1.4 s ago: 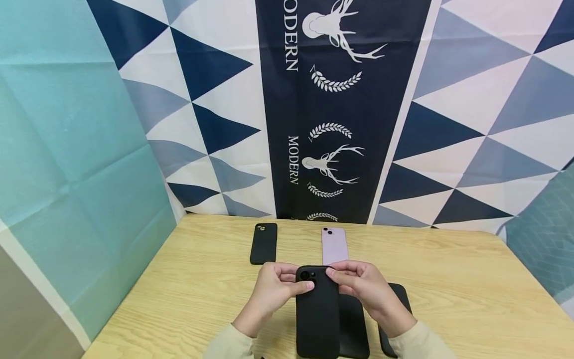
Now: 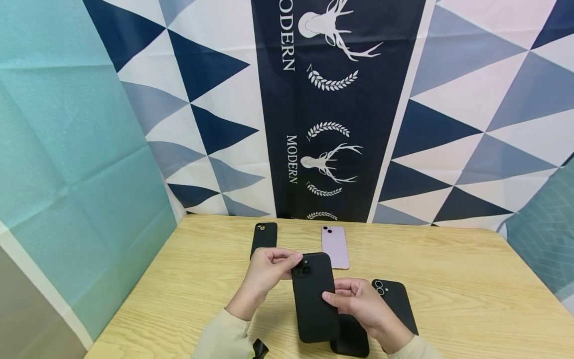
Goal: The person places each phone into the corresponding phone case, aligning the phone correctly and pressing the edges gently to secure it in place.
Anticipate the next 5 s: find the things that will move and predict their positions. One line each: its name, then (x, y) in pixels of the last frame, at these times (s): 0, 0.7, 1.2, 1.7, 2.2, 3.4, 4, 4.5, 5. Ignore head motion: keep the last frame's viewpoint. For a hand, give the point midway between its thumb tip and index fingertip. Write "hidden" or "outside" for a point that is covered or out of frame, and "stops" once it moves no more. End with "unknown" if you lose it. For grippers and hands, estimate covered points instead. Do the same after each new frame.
black phone in black case: (316, 297) (318, 288) (320, 285) (314, 277) (317, 278) (318, 278) (320, 280) (332, 276) (339, 278)
left hand: (311, 257) (311, 254) (312, 255) (306, 248) (309, 255) (314, 275) (319, 275) (292, 228) (281, 254)
right hand: (328, 291) (331, 280) (333, 277) (333, 285) (340, 285) (340, 273) (339, 275) (353, 273) (360, 273)

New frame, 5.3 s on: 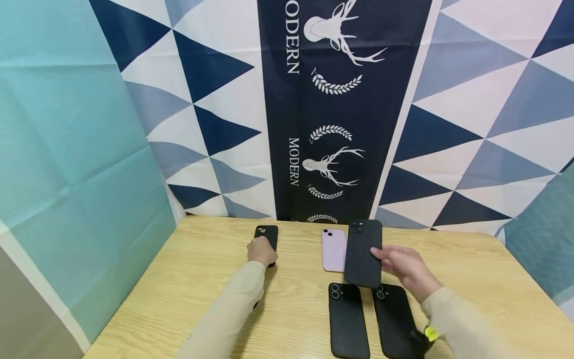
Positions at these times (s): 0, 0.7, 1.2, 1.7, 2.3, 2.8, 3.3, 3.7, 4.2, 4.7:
black phone in black case: (363, 253) (382, 250) (385, 252) stops
pink phone: (334, 250) (334, 250) (334, 250) (334, 250) (334, 250) (342, 243) (337, 242) (338, 244) (348, 248) (348, 254)
left hand: (280, 254) (279, 249) (280, 249) (281, 249) (280, 248) (281, 249) (281, 246) (278, 245) (280, 249) (267, 247)
right hand: (383, 250) (398, 249) (405, 252) (407, 255) (390, 248) (342, 252) (340, 252) (342, 253) (345, 255) (357, 252)

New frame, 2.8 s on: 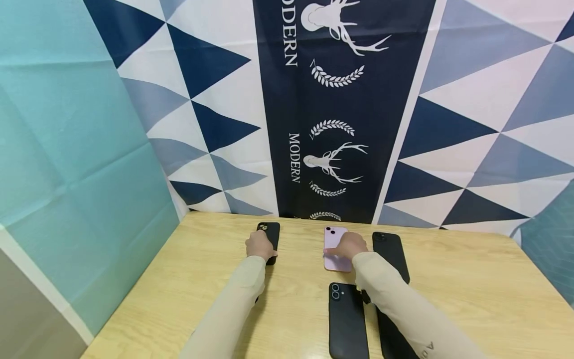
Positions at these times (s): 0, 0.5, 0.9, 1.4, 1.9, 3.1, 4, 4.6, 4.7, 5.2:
black phone case: (268, 240) (268, 239) (269, 239) (269, 241) (260, 244) (277, 239) (293, 252) (312, 268) (313, 269) (323, 274)
pink phone: (335, 247) (332, 247) (332, 248) (340, 252) (341, 257) (346, 252) (335, 267) (334, 283) (335, 285) (315, 245)
left hand: (282, 247) (282, 245) (279, 244) (281, 247) (268, 245) (276, 238) (290, 251) (308, 264) (310, 265) (319, 268)
right hand: (345, 252) (342, 251) (345, 253) (348, 255) (360, 252) (368, 249) (357, 262) (345, 273) stops

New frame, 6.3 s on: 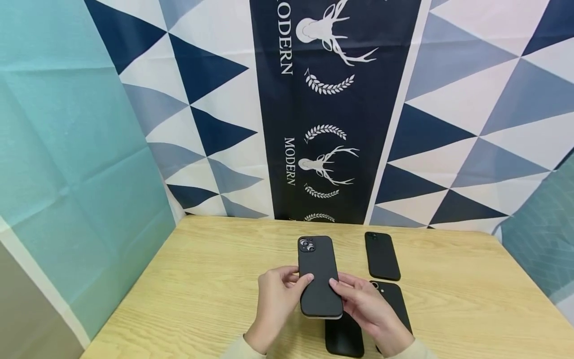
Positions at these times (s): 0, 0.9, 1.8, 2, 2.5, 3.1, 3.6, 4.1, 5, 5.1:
black phone case: (319, 276) (315, 277) (315, 264) (315, 262) (322, 254) (319, 253) (320, 253) (320, 254) (325, 270) (321, 276)
left hand: (317, 272) (318, 275) (319, 274) (320, 274) (320, 279) (318, 278) (319, 277) (319, 279) (323, 289) (321, 279)
right hand: (336, 275) (331, 282) (329, 288) (330, 286) (334, 279) (334, 278) (334, 277) (336, 274) (339, 276) (336, 279)

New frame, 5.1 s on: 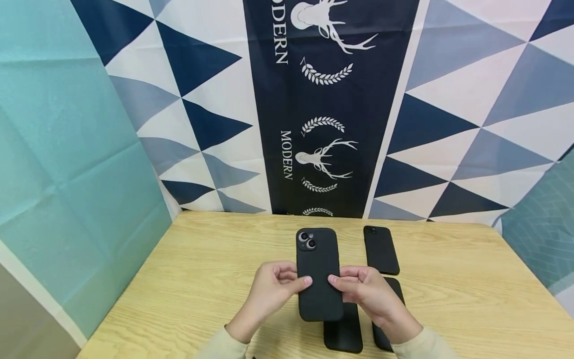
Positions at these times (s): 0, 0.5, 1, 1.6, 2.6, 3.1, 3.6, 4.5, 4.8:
black phone case: (319, 274) (316, 278) (320, 287) (324, 293) (316, 305) (317, 308) (314, 298) (314, 291) (316, 280)
left hand: (319, 277) (315, 267) (321, 275) (325, 280) (319, 272) (321, 272) (317, 262) (315, 260) (317, 269)
right hand: (335, 277) (330, 282) (334, 267) (338, 260) (333, 264) (335, 267) (328, 273) (324, 285) (326, 276)

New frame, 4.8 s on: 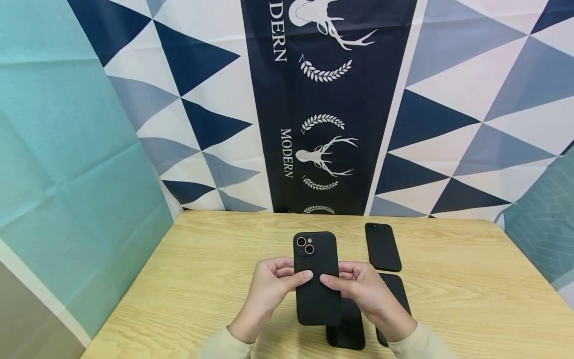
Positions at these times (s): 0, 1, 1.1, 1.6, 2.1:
black phone case: (317, 278) (324, 258) (327, 256) (338, 238) hidden
left hand: (318, 267) (326, 246) (329, 244) (333, 237) unknown
right hand: (327, 274) (342, 257) (348, 255) (358, 236) unknown

